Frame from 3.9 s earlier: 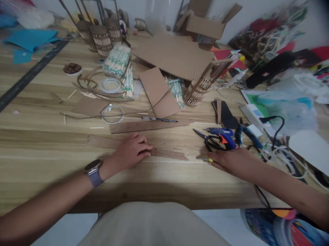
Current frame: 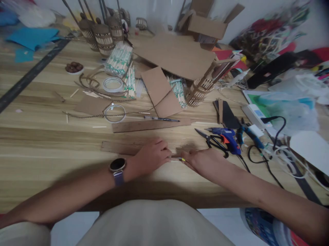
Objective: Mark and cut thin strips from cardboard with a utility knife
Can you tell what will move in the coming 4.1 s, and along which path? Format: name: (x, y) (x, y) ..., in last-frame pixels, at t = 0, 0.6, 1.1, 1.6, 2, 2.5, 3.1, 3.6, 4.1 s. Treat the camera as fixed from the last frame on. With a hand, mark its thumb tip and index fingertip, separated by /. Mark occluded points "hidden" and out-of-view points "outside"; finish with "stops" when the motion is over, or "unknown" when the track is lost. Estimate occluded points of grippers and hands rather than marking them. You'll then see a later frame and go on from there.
black and yellow utility knife: (195, 162) (200, 162) (208, 164) (221, 165) (231, 166) (199, 159) (168, 157) (160, 154) (166, 155)
long narrow cardboard strip: (147, 151) (148, 151) (148, 151) (149, 152) (149, 152) (154, 153) stops
left hand: (170, 158)/(167, 156) (173, 158)/(169, 158) (172, 159)/(169, 157) (173, 160)/(170, 157) (173, 160)/(170, 158) (152, 135)/(154, 130) (142, 139)/(142, 125) stops
right hand: (186, 160)/(186, 157) (194, 158)/(190, 158) (203, 159)/(195, 157) unknown

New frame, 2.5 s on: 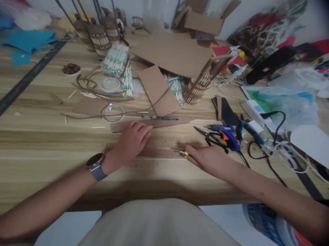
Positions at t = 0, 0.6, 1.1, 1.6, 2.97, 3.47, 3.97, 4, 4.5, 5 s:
black and yellow utility knife: (198, 156) (167, 155) (159, 152) (165, 153) (160, 155) (158, 155) (158, 156) (159, 156) (170, 157) (166, 157)
left hand: (151, 134)/(153, 129) (140, 138)/(140, 125) (141, 138)/(141, 125) (139, 137)/(139, 125) (138, 137)/(139, 124) (141, 139)/(141, 126) stops
right hand: (185, 155)/(189, 153) (157, 153)/(157, 152) (161, 150)/(152, 151) (166, 152)/(157, 152) (152, 154)/(151, 155) (154, 155)/(149, 156) (157, 155)/(151, 156) (159, 154)/(152, 156) (170, 153)/(162, 156) unknown

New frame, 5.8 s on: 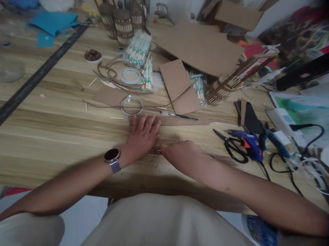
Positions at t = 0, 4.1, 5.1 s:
black and yellow utility knife: (176, 154) (218, 154) (198, 155)
long narrow cardboard strip: (170, 150) (139, 144) (136, 144)
left hand: (157, 135)/(159, 122) (160, 138)/(164, 129) (171, 141)/(171, 126)
right hand: (174, 151)/(167, 152) (200, 161)/(198, 155) (187, 151)/(174, 147)

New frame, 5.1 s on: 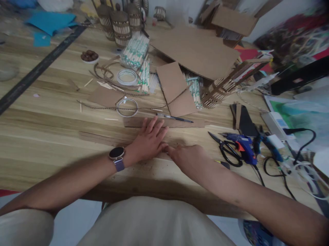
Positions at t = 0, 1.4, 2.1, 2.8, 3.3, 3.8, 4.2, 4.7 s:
black and yellow utility knife: (191, 158) hidden (188, 157) (193, 158) (223, 164) (217, 155) stops
long narrow cardboard strip: (131, 146) (130, 146) (131, 145) (130, 146) (130, 146) (136, 146) (134, 154) (135, 155)
left hand: (166, 144)/(167, 128) (165, 145)/(167, 130) (164, 141)/(167, 129) (163, 141)/(166, 130) (163, 140)/(167, 129) (137, 148)/(138, 146) (139, 155)/(140, 158) (141, 154)/(140, 157)

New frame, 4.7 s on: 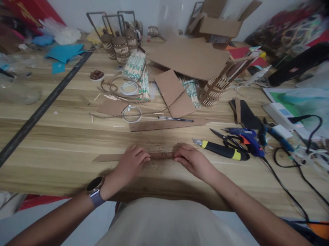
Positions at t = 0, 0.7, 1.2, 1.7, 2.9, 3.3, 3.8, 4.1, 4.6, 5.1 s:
black and yellow utility knife: (222, 150) (222, 150) (222, 150) (222, 150) (210, 149) (175, 160) (173, 160) (183, 161) (195, 163) (210, 161)
long narrow cardboard strip: (142, 156) (150, 155) (153, 156) (157, 155) (173, 160) (191, 162) stops
left hand: (148, 156)/(147, 159) (124, 160)/(128, 156) (129, 161)/(134, 158) (128, 153)/(131, 155) (144, 160)/(148, 159) (142, 173)/(151, 163) (146, 171)/(151, 162) stops
right hand: (174, 157)/(176, 161) (175, 155)/(178, 160) (179, 156)/(182, 161) (184, 153)/(189, 160) (198, 151)/(194, 146) (167, 159)/(167, 161) (171, 158)/(166, 162) (181, 159)/(176, 161) (193, 161)/(186, 163) (194, 160)/(199, 162)

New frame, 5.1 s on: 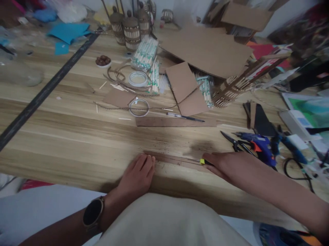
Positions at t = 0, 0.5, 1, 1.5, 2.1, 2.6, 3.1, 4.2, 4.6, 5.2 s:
black and yellow utility knife: (220, 165) (176, 158) (173, 159) (193, 164) (175, 158) (173, 158) (174, 160) (205, 168) (198, 165) (215, 171)
long narrow cardboard strip: (197, 164) (197, 166) (196, 165) (196, 164) (198, 165) (197, 165) (197, 165) (188, 163) (175, 160) (172, 159)
left hand: (151, 168)/(154, 159) (150, 170)/(155, 159) (151, 169)/(154, 159) (152, 167)/(154, 159) (153, 169)/(155, 158) (153, 168)/(155, 159) (153, 168)/(154, 159) (156, 166)/(155, 155) (161, 168)/(162, 157) (168, 170)/(173, 161)
right hand: (202, 162)/(206, 164) (166, 156)/(166, 157) (171, 157)/(165, 159) (190, 161)/(185, 162) (166, 155)/(165, 157) (169, 156)/(164, 158) (171, 157)/(166, 159) (201, 165)/(194, 165) (195, 162)/(188, 163) (208, 167)/(202, 167)

